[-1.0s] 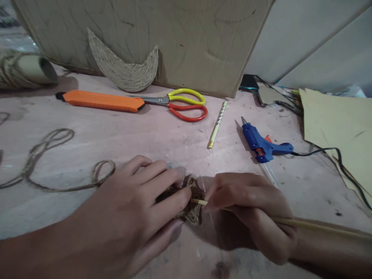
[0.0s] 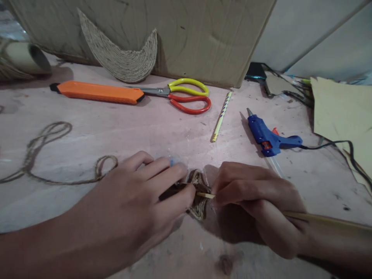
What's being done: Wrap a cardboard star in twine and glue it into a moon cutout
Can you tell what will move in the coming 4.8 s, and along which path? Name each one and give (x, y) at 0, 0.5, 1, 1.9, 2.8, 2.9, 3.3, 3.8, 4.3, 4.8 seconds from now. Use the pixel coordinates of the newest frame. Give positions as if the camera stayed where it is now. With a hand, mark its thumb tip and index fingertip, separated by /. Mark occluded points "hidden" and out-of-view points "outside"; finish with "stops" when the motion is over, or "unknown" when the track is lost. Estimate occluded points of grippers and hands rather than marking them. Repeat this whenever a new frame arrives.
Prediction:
long wooden skewer: (285, 214) (300, 217) (295, 232) (289, 239) (286, 213) (286, 223) (285, 242) (301, 207) (270, 221) (242, 232)
loose strand of jute twine: (26, 170) (27, 171) (28, 171) (28, 171) (29, 169) (30, 169) (29, 169) (29, 169) (36, 168) (53, 174)
left hand: (179, 201)/(186, 199) (180, 197)/(189, 197) (176, 186)/(192, 193) (170, 209)/(191, 192) (172, 207)/(188, 193) (171, 208)/(189, 194) (174, 210)/(186, 196) (177, 194)/(182, 198) (176, 166)/(165, 175) (194, 216)/(185, 203)
right hand: (239, 199)/(217, 220) (246, 198)/(226, 215) (234, 210)/(216, 220) (227, 213)/(216, 227) (233, 198)/(219, 220) (231, 204)/(217, 221) (226, 221)/(220, 232) (250, 195)/(250, 226) (220, 205)/(212, 190) (192, 218)/(209, 196)

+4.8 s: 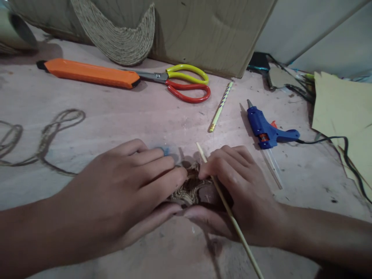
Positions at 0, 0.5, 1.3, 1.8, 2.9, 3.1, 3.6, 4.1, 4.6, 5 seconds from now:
twine-wrapped cardboard star: (189, 187) (190, 182) stops
long wooden skewer: (231, 217) (280, 204) (276, 219) (274, 217) (272, 218) (273, 220) (269, 224) (274, 222) (291, 225) (281, 226)
loose strand of jute twine: (41, 157) (44, 155) (47, 156) (50, 155) (49, 156) (47, 157) (47, 156) (48, 161) stops
left hand: (186, 201)/(177, 190) (177, 188)/(186, 178) (171, 196)/(187, 185) (167, 204)/(186, 187) (153, 203)/(180, 193) (156, 216)/(172, 203) (155, 218)/(180, 200) (154, 240)/(178, 209) (164, 216)/(176, 207) (150, 223)/(179, 201)
right hand: (185, 203)/(202, 184) (244, 191)/(214, 192) (229, 199)/(209, 204) (233, 203)/(216, 212) (232, 200)/(210, 209) (232, 200)/(209, 209) (223, 209)/(225, 227) (223, 204)/(237, 230) (241, 202)/(237, 227) (224, 213)/(232, 229)

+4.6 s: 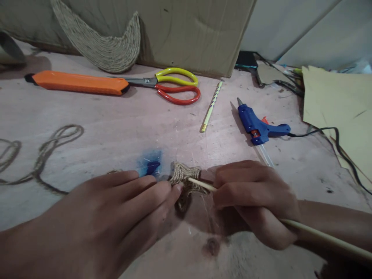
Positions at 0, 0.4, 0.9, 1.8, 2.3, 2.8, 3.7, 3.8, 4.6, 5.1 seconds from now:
long wooden skewer: (279, 219) (271, 221) (267, 218) (197, 199) (266, 233) (262, 226) (265, 225) (265, 225) (268, 219) (265, 221)
left hand: (159, 220)/(172, 210) (145, 228)/(175, 203) (156, 222)/(178, 197) (152, 229)/(174, 208) (158, 235)/(173, 215) (157, 238)/(177, 213) (158, 237)/(178, 211) (156, 237)/(177, 211) (152, 241)/(179, 209) (144, 239)/(180, 208)
right hand: (231, 200)/(230, 225) (215, 212)/(225, 228) (229, 209)/(220, 232) (204, 231)/(226, 245) (228, 220)/(256, 244) (236, 225)/(249, 235) (224, 220)/(248, 235) (225, 220)/(252, 237) (225, 210)/(241, 237) (223, 203)/(246, 237)

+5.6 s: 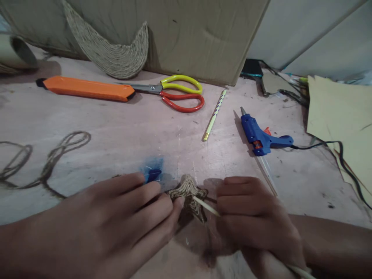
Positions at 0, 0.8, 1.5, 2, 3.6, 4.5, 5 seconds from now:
twine-wrapped cardboard star: (189, 195) (170, 183) stops
long wooden skewer: (259, 244) (207, 262) (202, 240) (203, 243) (208, 248) hidden hidden
loose strand of jute twine: (43, 180) (40, 182) (40, 182) (40, 182) (40, 182) (40, 182) (31, 184)
left hand: (155, 233)/(176, 213) (177, 248)/(173, 273) (158, 217)/(167, 239) (162, 228)/(173, 250) (174, 233)/(167, 269) outside (147, 186)/(144, 196)
right hand: (231, 233)/(234, 250) (206, 252)/outside (196, 270)/(195, 259) (191, 256)/(188, 267) (195, 240)/(189, 262) outside/(313, 34) (209, 103)/(203, 97)

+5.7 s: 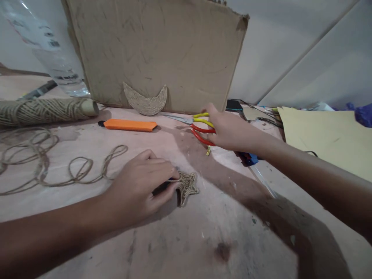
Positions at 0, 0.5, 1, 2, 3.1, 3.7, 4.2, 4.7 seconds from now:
scissors with red and yellow handles: (195, 126) (239, 190) (215, 190) (209, 190) (211, 191) (222, 170) (176, 129) (177, 126)
left hand: (175, 178)/(171, 188) (177, 171)/(172, 181) (170, 176)/(171, 186) (179, 174)/(176, 181) (181, 173)/(176, 182) unknown
right hand: (199, 133)/(202, 117) (243, 202)/(241, 180) (228, 200)/(219, 180) (221, 202)/(217, 195) (221, 204)/(221, 199) (222, 181)/(227, 168) (190, 128)/(184, 117) (230, 128)/(227, 129)

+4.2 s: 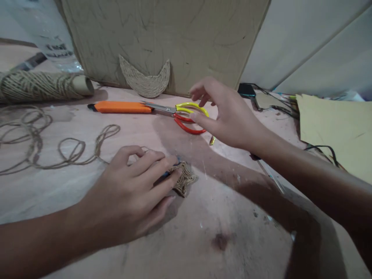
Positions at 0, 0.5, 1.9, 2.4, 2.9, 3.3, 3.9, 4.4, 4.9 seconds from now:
twine-wrapped cardboard star: (184, 177) (185, 176) (194, 201) (193, 197) (197, 183) (196, 182) stops
long wooden skewer: (233, 113) (233, 113) hidden (272, 177) (265, 183) (268, 176) (262, 187) (278, 173) (269, 172)
left hand: (168, 188)/(182, 175) (177, 192)/(178, 182) (186, 208)/(196, 187) (184, 203)/(192, 184) (185, 191)/(198, 168) (185, 189)/(197, 165) (184, 191)/(197, 169) (184, 190)/(197, 165) (182, 192)/(195, 166)
right hand: (194, 114)/(187, 100) (239, 115)/(235, 117) unknown

